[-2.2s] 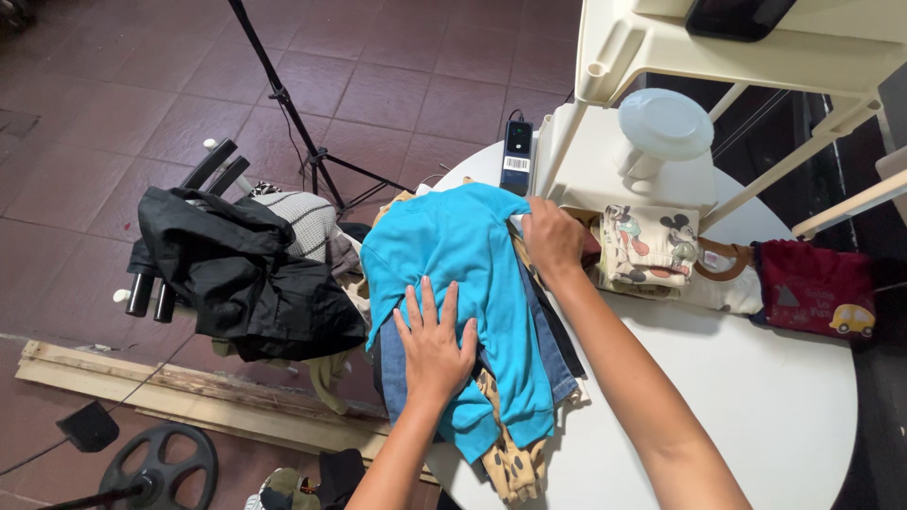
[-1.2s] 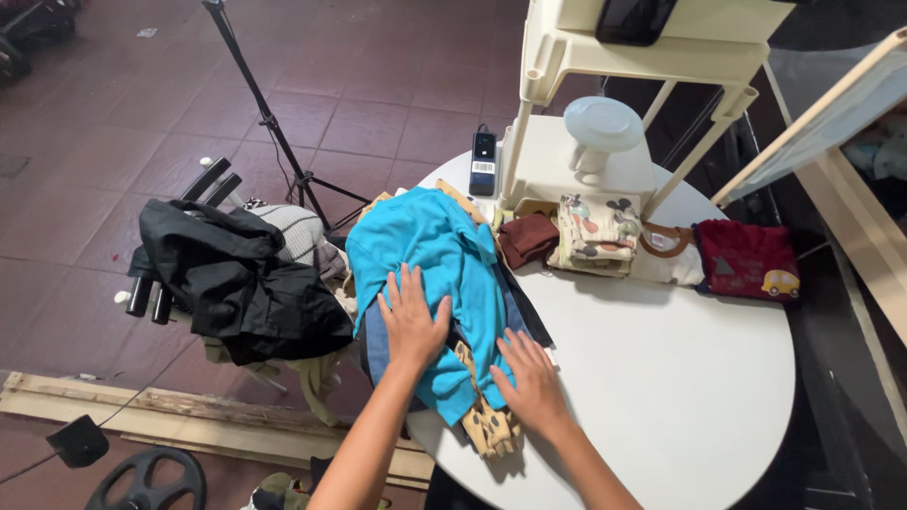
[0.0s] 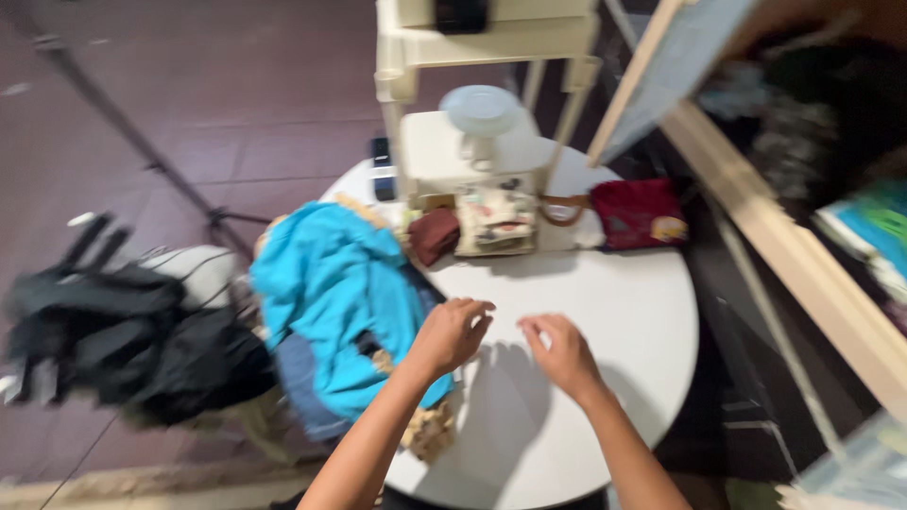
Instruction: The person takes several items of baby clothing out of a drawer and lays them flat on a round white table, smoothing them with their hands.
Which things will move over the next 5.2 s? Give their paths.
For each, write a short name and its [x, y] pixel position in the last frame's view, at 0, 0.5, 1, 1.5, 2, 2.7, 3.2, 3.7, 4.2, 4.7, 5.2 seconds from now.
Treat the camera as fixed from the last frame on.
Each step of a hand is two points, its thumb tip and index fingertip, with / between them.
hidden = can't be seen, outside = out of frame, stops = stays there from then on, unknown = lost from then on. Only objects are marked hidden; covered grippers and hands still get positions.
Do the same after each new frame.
black baby pants: hidden [882, 113] [868, 108] [654, 263] [566, 331] [542, 384] [546, 393] [522, 387] [520, 410] [501, 366] [354, 287]
left hand: [483, 317]/[487, 303] [570, 306]/[580, 277] [568, 304]/[572, 276] [572, 269]/[590, 279] [525, 342]/[552, 284] [534, 350]/[540, 350] [534, 359]/[528, 354] [503, 341]/[512, 320] [475, 326]/[492, 299] [446, 352]/[443, 321] [285, 280]/[277, 257]
right hand: [526, 327]/[524, 324] [778, 162]/[784, 157] [851, 148]/[869, 145] [632, 284]/[628, 277] [632, 362]/[589, 360] [575, 363]/[572, 336] [599, 366]/[598, 341] [582, 376]/[578, 345] [567, 365]/[556, 344] [567, 347]/[580, 304] [422, 275]/[433, 233]

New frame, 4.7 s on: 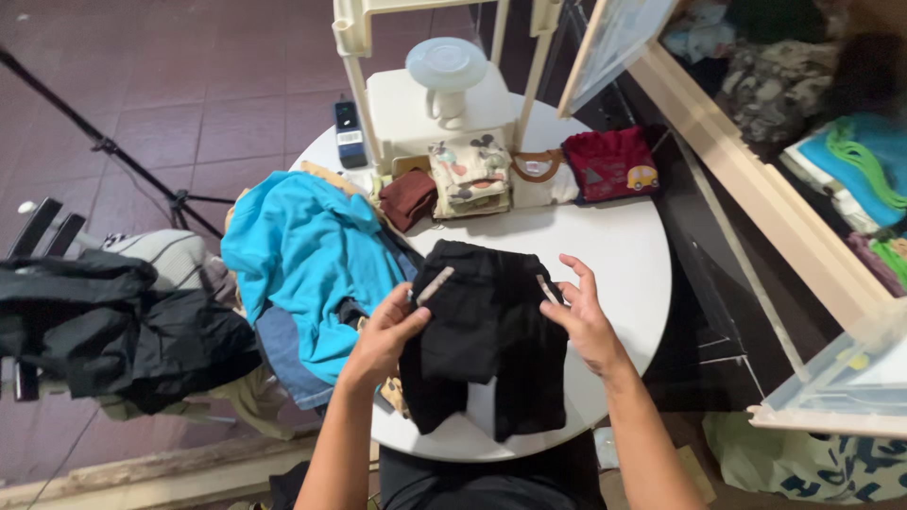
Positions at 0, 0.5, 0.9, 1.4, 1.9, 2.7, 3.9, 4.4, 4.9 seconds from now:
black baby pants: [485, 326] [334, 257] [342, 268] [345, 267] [326, 271] stops
left hand: [429, 316]/[425, 285] [256, 253]/[246, 230] [298, 277]/[257, 259] [322, 287]/[294, 262] [277, 318]/[235, 307] [269, 324]/[252, 304] [563, 257]/[577, 234] [569, 253]/[574, 226] [568, 252]/[570, 226]
right hand: [548, 301]/[559, 259] [399, 241]/[408, 197] [400, 270]/[403, 233] [407, 304]/[419, 268] [389, 331]/[380, 294] [389, 331]/[380, 294] [659, 145]/[656, 137] [741, 82]/[758, 61] [737, 70]/[751, 55]

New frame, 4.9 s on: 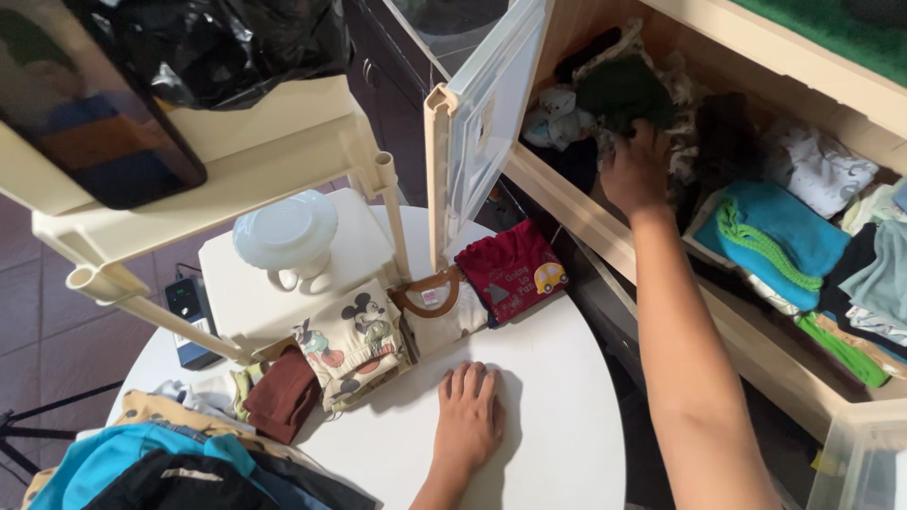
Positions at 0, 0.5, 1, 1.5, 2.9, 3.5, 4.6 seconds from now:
green baby shorts: [624, 96] [578, 356] outside outside [259, 489] [207, 491] [250, 449]
left hand: [497, 404]/[490, 371] [492, 407]/[493, 380] outside outside outside outside outside
right hand: [607, 156]/[615, 138] [599, 338]/[596, 300] outside outside outside [262, 503]/[278, 481] outside/[289, 494]

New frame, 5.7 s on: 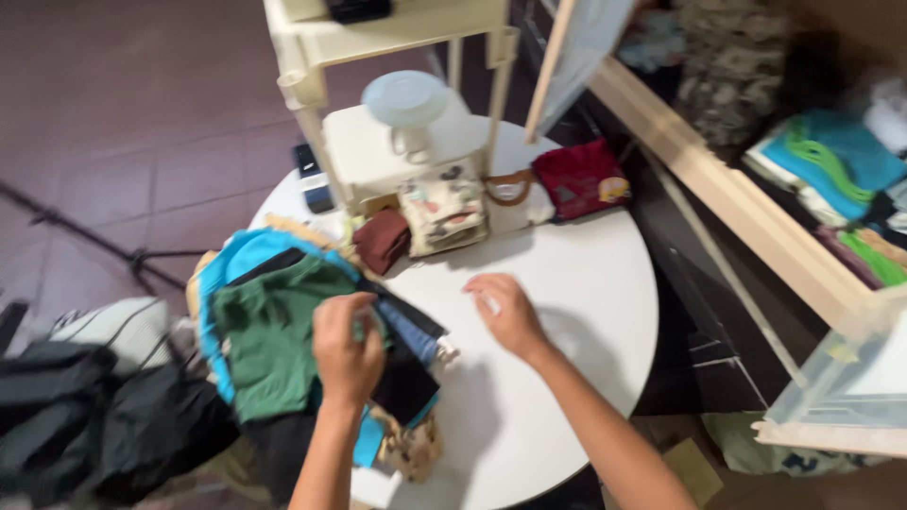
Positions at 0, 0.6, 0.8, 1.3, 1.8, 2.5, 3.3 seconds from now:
white and grey patterned baby garment: [726, 99] [726, 99] [726, 99] [703, 95] [623, 181] [510, 346] [507, 391]
left hand: [365, 317]/[367, 299] [547, 267]/[549, 240] [547, 264]/[545, 243] [548, 265]/[547, 247] [563, 253]/[560, 241] [483, 301]/[486, 277] [503, 387]/[504, 365]
right hand: [475, 300]/[469, 293] [723, 102]/[729, 97] [704, 110]/[762, 59] [707, 100]/[726, 81] [646, 182]/[662, 158] [514, 396]/[506, 368] [521, 390]/[520, 321]

